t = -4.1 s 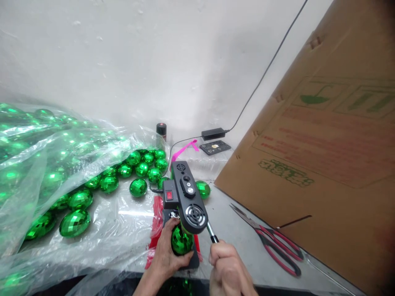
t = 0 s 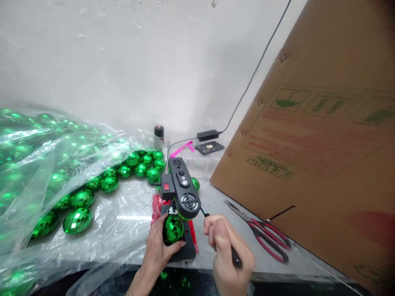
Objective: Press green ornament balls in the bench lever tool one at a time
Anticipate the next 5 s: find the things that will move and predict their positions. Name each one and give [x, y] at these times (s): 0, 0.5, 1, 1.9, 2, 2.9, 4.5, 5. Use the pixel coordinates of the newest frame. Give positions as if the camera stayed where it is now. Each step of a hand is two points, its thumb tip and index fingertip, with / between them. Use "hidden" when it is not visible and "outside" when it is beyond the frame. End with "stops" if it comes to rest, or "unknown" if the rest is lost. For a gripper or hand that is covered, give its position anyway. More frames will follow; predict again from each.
black lever handle of the bench press: [221, 236] [222, 241] [219, 246] [217, 245] [217, 246] [217, 247] [220, 239] hidden
green faceted ornament ball: [173, 229] [180, 231] [180, 230] [180, 229] [180, 229] [179, 230] [172, 270] hidden
left hand: [178, 239]/[167, 214] [184, 241]/[173, 217] [184, 242]/[173, 217] [185, 240]/[174, 218] [184, 240]/[173, 218] [183, 239]/[174, 217] [176, 267]/[175, 247] [83, 210]/[74, 212]
right hand: [217, 221]/[211, 249] [217, 226]/[211, 252] [217, 237]/[208, 260] [220, 238]/[207, 263] [220, 239]/[207, 263] [221, 240]/[209, 265] [215, 226]/[213, 252] unknown

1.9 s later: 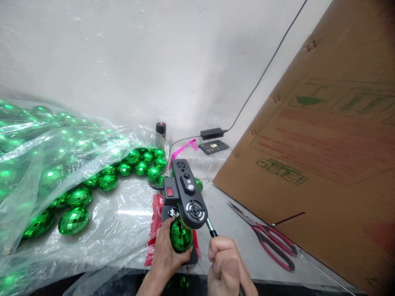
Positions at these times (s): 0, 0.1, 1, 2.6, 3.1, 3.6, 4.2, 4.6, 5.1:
green faceted ornament ball: [181, 235] [182, 235] [182, 235] [181, 269] hidden hidden hidden hidden hidden
green faceted ornament ball: [73, 220] [73, 220] [73, 220] [73, 220] [73, 220] [123, 213] [175, 230] [181, 236] [182, 238]
left hand: [185, 243]/[174, 219] [184, 243]/[174, 219] [184, 242]/[175, 219] [175, 270]/[175, 249] [79, 210]/[70, 211] [118, 211]/[114, 204] [177, 239]/[164, 218] [185, 244]/[172, 220] [183, 244]/[173, 222]
right hand: [228, 252]/[212, 278] [229, 253]/[213, 279] [231, 255]/[215, 281] [225, 241]/[220, 268] unknown

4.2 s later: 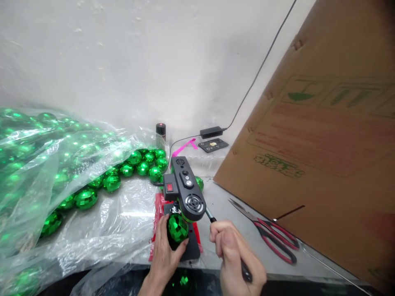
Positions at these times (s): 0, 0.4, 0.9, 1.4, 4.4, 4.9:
green faceted ornament ball: [178, 228] [184, 233] [184, 235] [185, 234] hidden hidden
green faceted ornament ball: [164, 183] [164, 183] [164, 183] [164, 183] hidden [156, 217]
left hand: [180, 236]/[167, 216] [188, 242]/[175, 219] stops
right hand: [224, 231]/[215, 261] [226, 233]/[215, 263] [226, 243]/[213, 268] [225, 244]/[211, 265] unknown

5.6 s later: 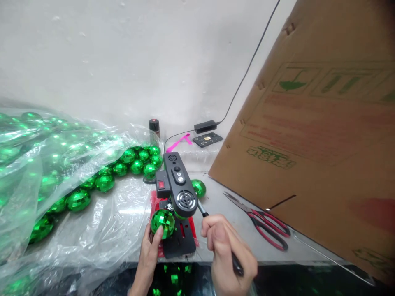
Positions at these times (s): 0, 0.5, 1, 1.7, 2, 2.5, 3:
green faceted ornament ball: [163, 224] [156, 230] [158, 242] [167, 257] [171, 262] [165, 257] [169, 257]
left hand: [159, 223]/[159, 216] [147, 226]/[158, 225] [142, 239]/[162, 236] [159, 251]/[171, 255] [161, 255]/[173, 251] [147, 251]/[168, 249] [160, 262]/[164, 236]
right hand: [216, 225]/[209, 254] [213, 225]/[204, 251] [214, 225]/[204, 251] [194, 257]/[193, 242] [173, 273]/[176, 239] [163, 279]/[168, 235] [169, 274]/[174, 240]

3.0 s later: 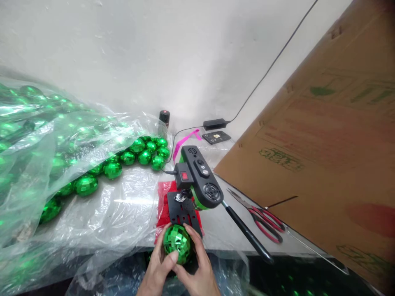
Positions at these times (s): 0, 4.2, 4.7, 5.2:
black lever handle of the bench press: [248, 233] [248, 233] [246, 236] [239, 240]
green faceted ornament ball: [177, 244] [183, 216] [185, 217] [186, 219]
left hand: [172, 249]/[171, 225] [189, 221]/[176, 201] [191, 225]/[177, 203] [191, 226]/[179, 204]
right hand: [176, 259]/[182, 229] [226, 254]/[219, 239] [240, 235]/[225, 238] [233, 234]/[224, 249]

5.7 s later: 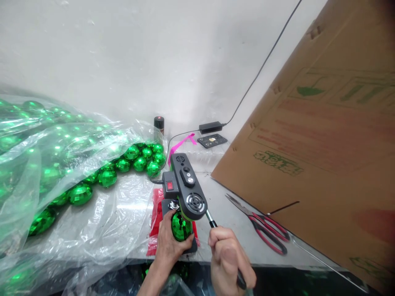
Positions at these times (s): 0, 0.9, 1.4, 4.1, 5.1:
black lever handle of the bench press: [226, 251] [224, 251] [212, 254] [230, 242] [231, 246]
green faceted ornament ball: [153, 169] [153, 169] [153, 169] [149, 207] [179, 228]
left hand: [186, 233]/[175, 212] [187, 234]/[177, 211] [187, 233]/[176, 211] [140, 197]/[152, 200] [181, 234]/[171, 213]
right hand: [220, 244]/[211, 261] [227, 244]/[212, 264] [215, 248]/[204, 264] [227, 221]/[213, 247] [223, 229]/[216, 255]

